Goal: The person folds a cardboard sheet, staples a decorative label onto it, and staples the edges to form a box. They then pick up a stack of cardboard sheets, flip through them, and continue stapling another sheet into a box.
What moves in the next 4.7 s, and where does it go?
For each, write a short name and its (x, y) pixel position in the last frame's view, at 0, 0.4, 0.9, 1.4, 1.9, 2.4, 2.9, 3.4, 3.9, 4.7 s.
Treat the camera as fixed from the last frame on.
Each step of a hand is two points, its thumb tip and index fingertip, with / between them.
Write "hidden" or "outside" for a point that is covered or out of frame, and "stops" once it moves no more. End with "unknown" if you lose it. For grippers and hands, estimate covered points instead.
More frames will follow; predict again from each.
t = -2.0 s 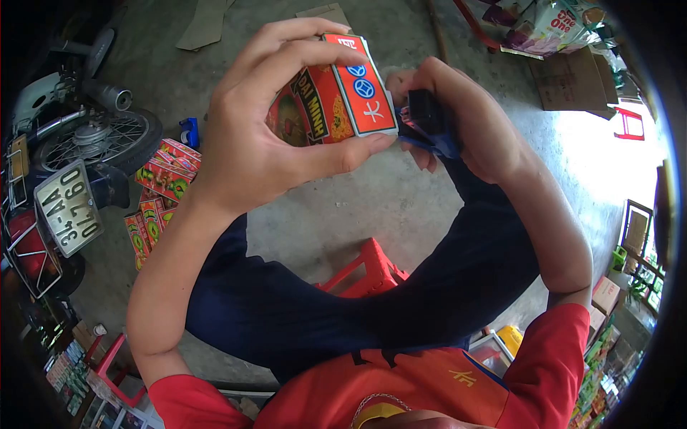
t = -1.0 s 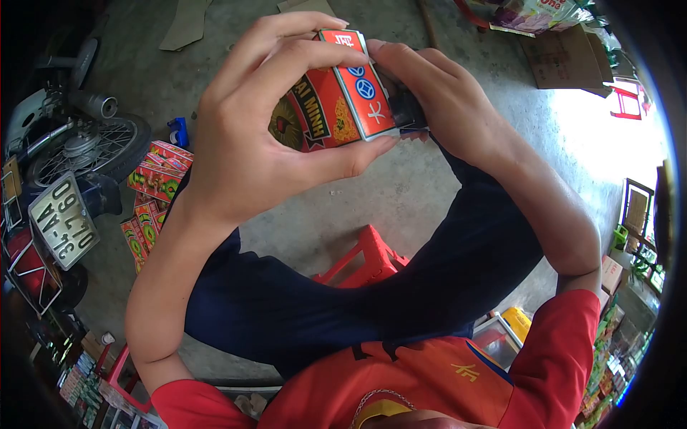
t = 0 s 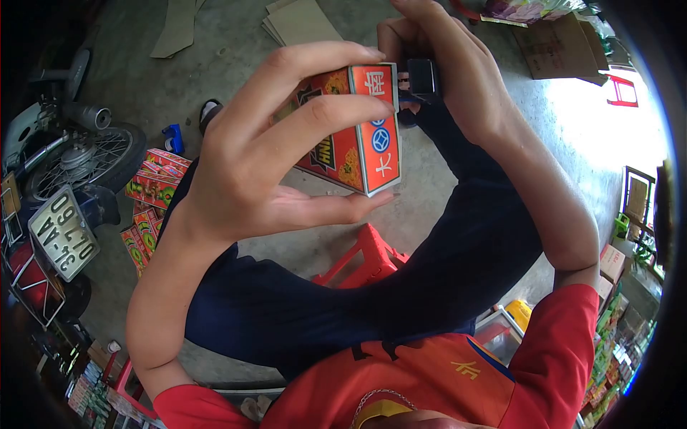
long red printed paper box: (346, 134) (347, 140) (339, 130) (337, 76) (227, 97) (285, 78) (329, 138) (294, 135) (299, 131) (303, 115)
blue and black stapler: (419, 80) (415, 83) (416, 80) (407, 45) (357, 225) (446, 25) (431, 45) (426, 60) (418, 85) (443, 70)
left hand: (358, 182)/(379, 106) (357, 186)/(379, 115) (363, 177)/(384, 107) (359, 97)/outside (105, 42)/outside (263, 83)/(300, 75) (315, 57)/(362, 69) (277, 62)/(343, 63) (306, 74)/(335, 36) (338, 81)/outside
right hand: outside/(391, 68) outside/(402, 77) outside/(375, 62) (344, 99)/(350, 77) (362, 214)/(338, 195) (379, 41)/outside (372, 68)/(364, 27) (377, 97)/(354, 44) (390, 98)/(351, 38) (381, 68)/(355, 38)

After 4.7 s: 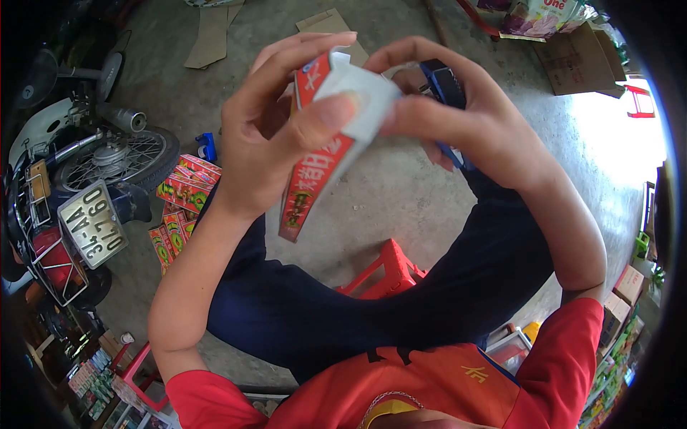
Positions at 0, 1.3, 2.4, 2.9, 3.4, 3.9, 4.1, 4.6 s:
long red printed paper box: (327, 139) (342, 123) (335, 106) (349, 94) (345, 81) (339, 76) (332, 74) (341, 77)
blue and black stapler: (445, 99) (430, 119) (429, 75) (436, 78) (421, 70) (422, 68) (429, 62) (411, 84)
left hand: (354, 113)/(340, 36) (366, 152)/(374, 70) (355, 125)/(353, 46) (395, 138)/(365, 25) (386, 140)/(344, 7) (384, 146)/(341, 13) (386, 129)/(322, 13) (360, 120)/(333, 24)
right hand: (389, 102)/(372, 70) (371, 116)/(359, 96) (379, 91)/(380, 43) (379, 78)/(390, 47) (358, 54)/(352, 42) outside/(346, 8) outside/(382, 39) (396, 23)/(364, 56)

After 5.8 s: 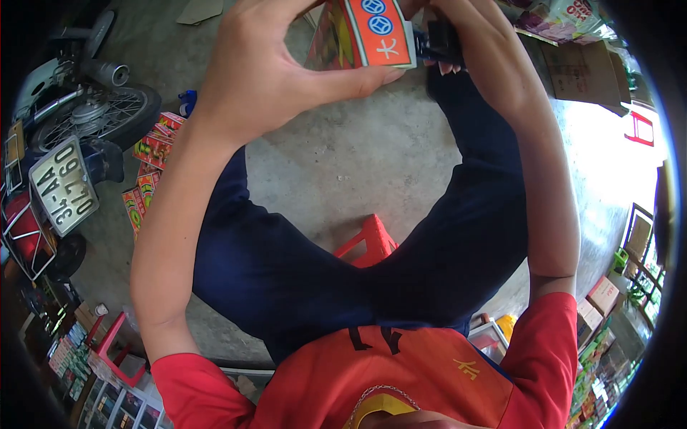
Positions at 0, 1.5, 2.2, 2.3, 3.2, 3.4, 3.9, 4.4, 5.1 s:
long red printed paper box: (363, 34) (404, 68) (359, 30) (327, 26) (285, 89) stops
blue and black stapler: (438, 44) (470, 35) (439, 25) (428, 18) (369, 86) (370, 81) (367, 74) (369, 71) (356, 77)
left hand: (380, 73)/outside (436, 121)/(457, 41) (390, 62)/outside (340, 54)/outside (262, 121)/(257, 90) (262, 121)/(258, 93) (264, 122)/(259, 97) (272, 124)/(267, 102) (269, 123)/(264, 101)
right hand: outside/(409, 14) outside outside outside/(381, 0) (355, 92)/(360, 67) (357, 88)/(362, 68) (357, 86)/(357, 62) (358, 80)/(361, 64) (355, 90)/(353, 78)

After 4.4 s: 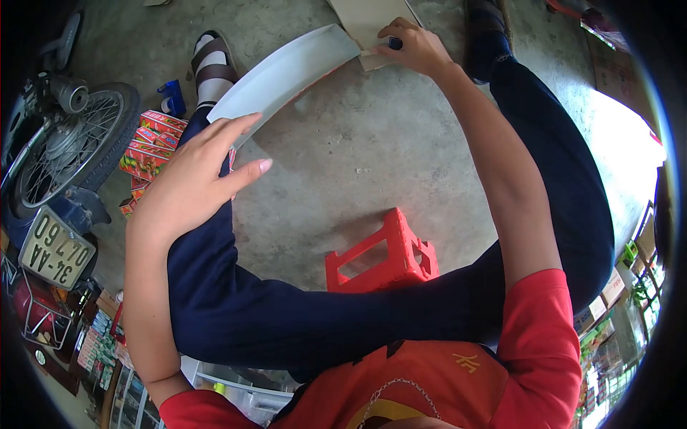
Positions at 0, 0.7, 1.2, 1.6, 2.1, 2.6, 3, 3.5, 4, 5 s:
blue and black stapler: (395, 44) (377, 51) (378, 60) (398, 19) (410, 354) hidden (583, 237) (532, 313) hidden hidden
brown cardboard sheet with flaps: (372, 19) (372, 19) (374, 18) outside (275, 50) (361, 45) (453, 228) (393, 205) (401, 162) (403, 252)
left hand: (265, 167)/(255, 121) (261, 167)/(251, 120) (263, 161)/(254, 114) (244, 92)/(256, 53) outside (335, 19)/outside (420, 67)/outside unknown
right hand: (381, 56)/(384, 34) (377, 68)/(373, 53) (380, 62)/(375, 54) (400, 19)/(391, 11) (385, 325)/(345, 343) unknown

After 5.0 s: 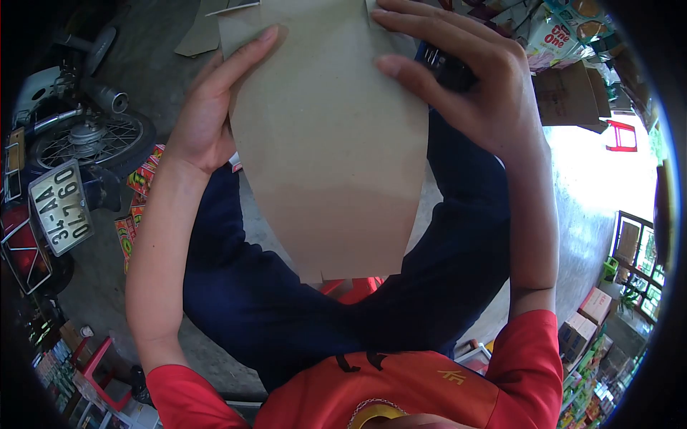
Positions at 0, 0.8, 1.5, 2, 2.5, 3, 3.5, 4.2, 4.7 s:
blue and black stapler: (445, 66) (401, 85) (364, 129) (424, 62) (418, 32) (317, 155) (364, 74) (356, 120) (413, 58)
brown cardboard sheet with flaps: (331, 129) (358, 139) (317, 128) (284, 73) (278, 47) (320, 57) (313, 124) (335, 128) (302, 103)
left hand: (263, 36)/(292, 29) (324, 43)/(338, 53) (290, 40)/(299, 41) (159, 31)/(196, 23) (81, 63)/(147, 4) (333, 68)/(334, 77) (325, 75)/(316, 101) (319, 83)/(316, 65) (262, 28)/(276, 20)
right hand: (394, 74)/(391, 13) (360, 85)/(375, 3) (324, 137)/(326, 51) (376, 71)/(387, 44) (370, 32)/(397, 8) (313, 159)/(299, 132) (320, 91)/(331, 11) (306, 143)/(306, 63) (373, 63)/outside

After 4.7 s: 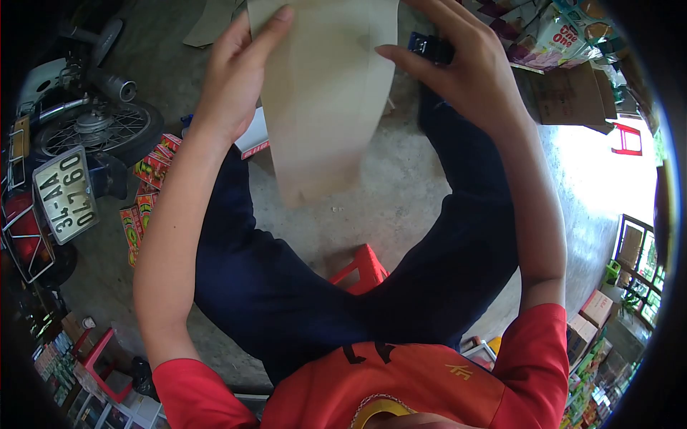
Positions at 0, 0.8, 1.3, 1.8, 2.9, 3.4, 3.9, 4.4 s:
blue and black stapler: (432, 48) (425, 59) (395, 78) (378, 97) (430, 54) (458, 38) (389, 80) (372, 93)
brown cardboard sheet with flaps: (324, 86) (348, 98) (369, 135) (337, 75) (333, 102) (409, 112) (358, 113) (346, 110)
left hand: (283, 13)/(295, 7) (319, 31)/(329, 40) (309, 15)/(325, 21) (273, 12)/(296, 8) (335, 39)/(337, 42) (315, 78)/(321, 81) (323, 100)/(327, 98) (282, 81)/(293, 77)
right hand: (393, 51)/outside (381, 57)/outside (353, 77)/outside (336, 95)/outside (385, 50)/(395, 29) (416, 25)/(424, 28) (380, 94)/(381, 81) (357, 107)/(370, 93)

